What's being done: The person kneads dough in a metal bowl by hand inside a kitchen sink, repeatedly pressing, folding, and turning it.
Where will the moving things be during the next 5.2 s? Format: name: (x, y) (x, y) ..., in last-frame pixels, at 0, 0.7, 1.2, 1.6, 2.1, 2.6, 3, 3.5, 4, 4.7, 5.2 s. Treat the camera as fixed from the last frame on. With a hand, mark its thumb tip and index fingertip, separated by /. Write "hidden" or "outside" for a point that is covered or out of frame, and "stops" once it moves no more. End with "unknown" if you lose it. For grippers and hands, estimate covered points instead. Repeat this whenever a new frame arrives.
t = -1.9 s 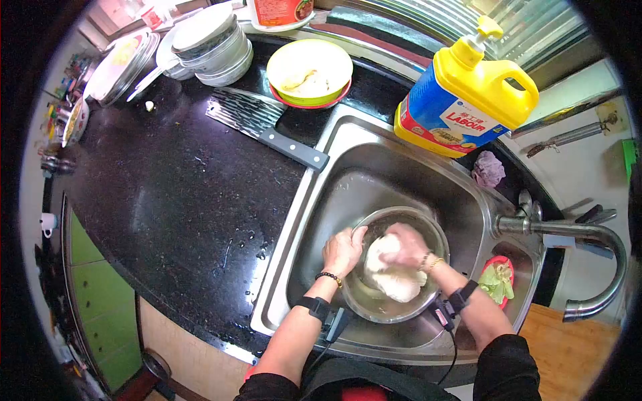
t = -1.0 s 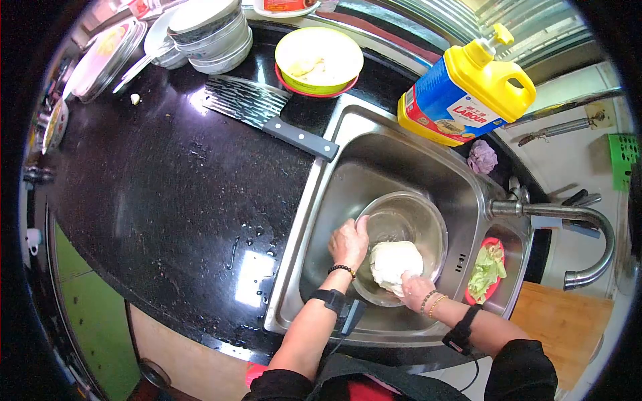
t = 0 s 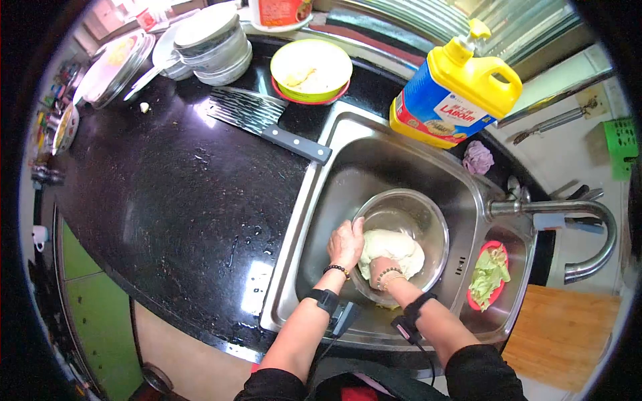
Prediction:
white dough: (392, 251) (390, 265) (407, 262) (399, 268) (397, 252) (394, 245) (392, 252) (378, 264) (388, 269) (390, 258) (389, 254)
right hand: (376, 277)/(376, 273) (372, 261)/(369, 243) (418, 279)/(429, 265) (416, 287)/(413, 279) (391, 265)/(391, 261) (382, 264)/(388, 251) (405, 226)/(406, 223) (378, 258)/(389, 257) (380, 298)/(381, 286) (368, 277)/(368, 277) (364, 273)/(366, 270)

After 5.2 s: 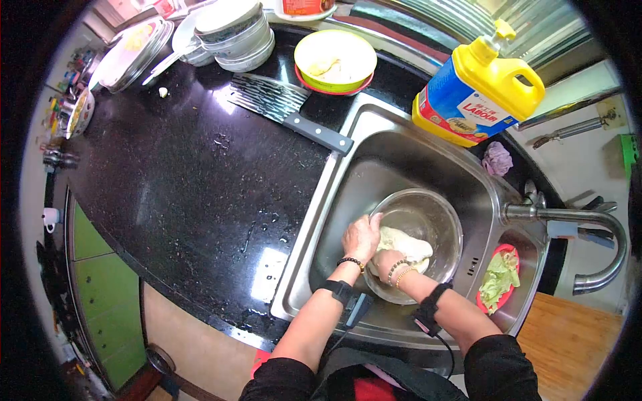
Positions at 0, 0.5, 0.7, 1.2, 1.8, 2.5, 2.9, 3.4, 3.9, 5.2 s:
white dough: (403, 250) (395, 271) (408, 259) (414, 255) (406, 248) (410, 233) (411, 244) (404, 253) (402, 269) (403, 257)
round metal bowl: (411, 247) (412, 244) (412, 242) (415, 238) (415, 239) (420, 229) (416, 241) (415, 244) stops
left hand: (379, 214)/(370, 224) (380, 212)/(372, 224) (379, 212)/(370, 224) (377, 213)/(369, 226) (377, 213)/(369, 225) (377, 211)/(370, 222) (373, 230)/(359, 238) (374, 211)/(366, 227) stops
right hand: (377, 267)/(379, 264) (382, 252)/(380, 230) (399, 249)/(404, 229) (431, 282)/(437, 267) (411, 262)/(413, 255) (410, 232)/(413, 231) (413, 253)/(414, 244) (402, 215)/(408, 224) (402, 276)/(412, 271) (390, 257)/(392, 256)

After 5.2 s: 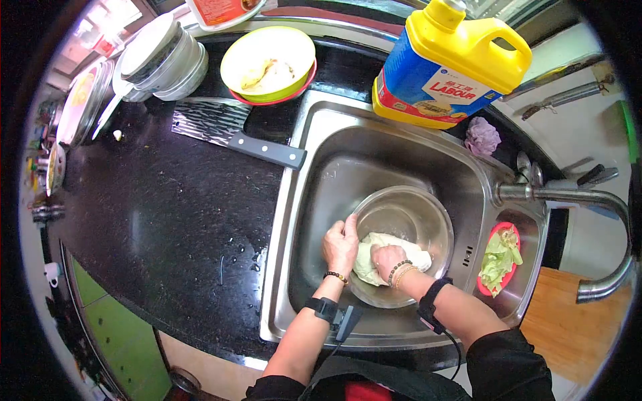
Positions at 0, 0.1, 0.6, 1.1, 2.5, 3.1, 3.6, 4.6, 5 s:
white dough: (391, 255) (390, 253) (384, 265) (392, 257) (388, 251) (386, 258) (394, 259) (386, 268) (387, 263)
right hand: (378, 257)/(379, 255) (378, 254)/(378, 253) (374, 263)/(374, 247) (383, 256)/(383, 237) (370, 275)/(373, 270) (400, 247)/(412, 233) (408, 270)/(424, 247) (392, 292)/(404, 275) (384, 282)/(387, 274)

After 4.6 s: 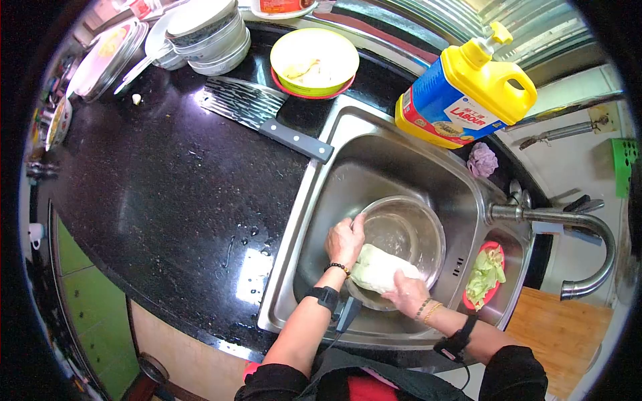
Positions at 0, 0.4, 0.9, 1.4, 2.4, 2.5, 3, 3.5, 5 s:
white dough: (383, 271) (382, 267) (382, 262) (381, 259) (381, 271) (392, 265) (400, 271) (389, 264) (388, 258)
right hand: (387, 294)/(399, 278) (378, 284)/(382, 277) (376, 278)/(378, 273) (378, 277)/(381, 273) (379, 279)/(375, 250) (400, 276)/(402, 247) (416, 293)/(423, 279) (395, 283)/(400, 277) (371, 279)/(385, 280)

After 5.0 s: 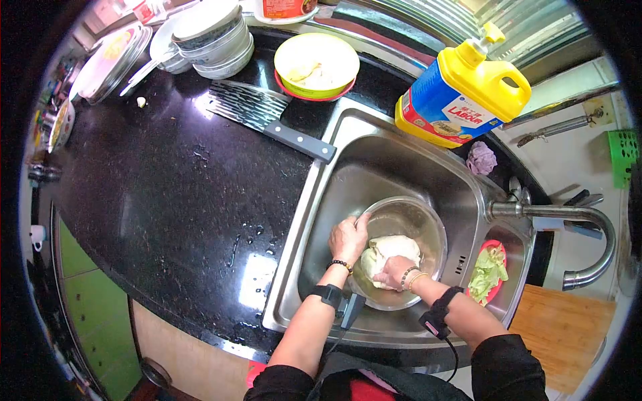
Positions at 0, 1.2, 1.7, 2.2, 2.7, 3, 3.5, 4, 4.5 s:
white dough: (390, 258) (381, 266) (381, 274) (390, 282) (388, 274) (387, 268) (385, 260) (384, 265) (381, 272)
right hand: (374, 278)/(388, 280) (378, 247)/(383, 246) (377, 264)/(388, 255) (394, 305)/(401, 293) (381, 294)/(379, 279) (376, 278)/(376, 274) (373, 263)/(372, 259) (409, 246)/(419, 251) (392, 295)/(405, 278)

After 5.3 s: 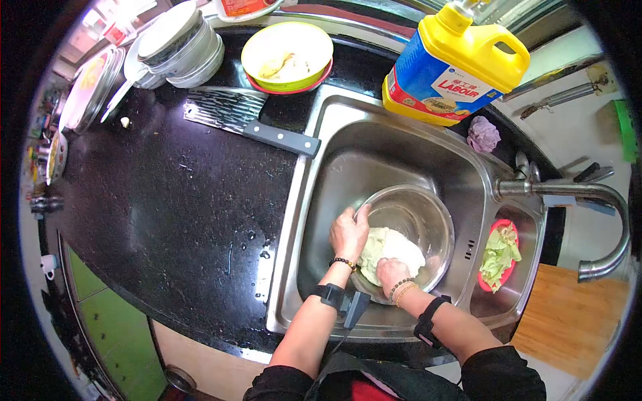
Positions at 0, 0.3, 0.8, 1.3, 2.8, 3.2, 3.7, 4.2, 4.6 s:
white dough: (390, 254) (391, 249) (386, 262) (391, 265) (398, 272) (398, 264) (396, 253) (393, 251) (391, 256)
left hand: (367, 206)/(355, 220) (366, 207)/(356, 221) (357, 224)/(349, 233) stops
right hand: (384, 271)/(385, 269) (381, 265)/(382, 266) (383, 267)/(387, 252) (376, 263)/(371, 241) (405, 276)/(410, 270) (392, 269)/(397, 261) (372, 245)/(379, 240) (358, 232)/(367, 224) (395, 234)/(398, 227)

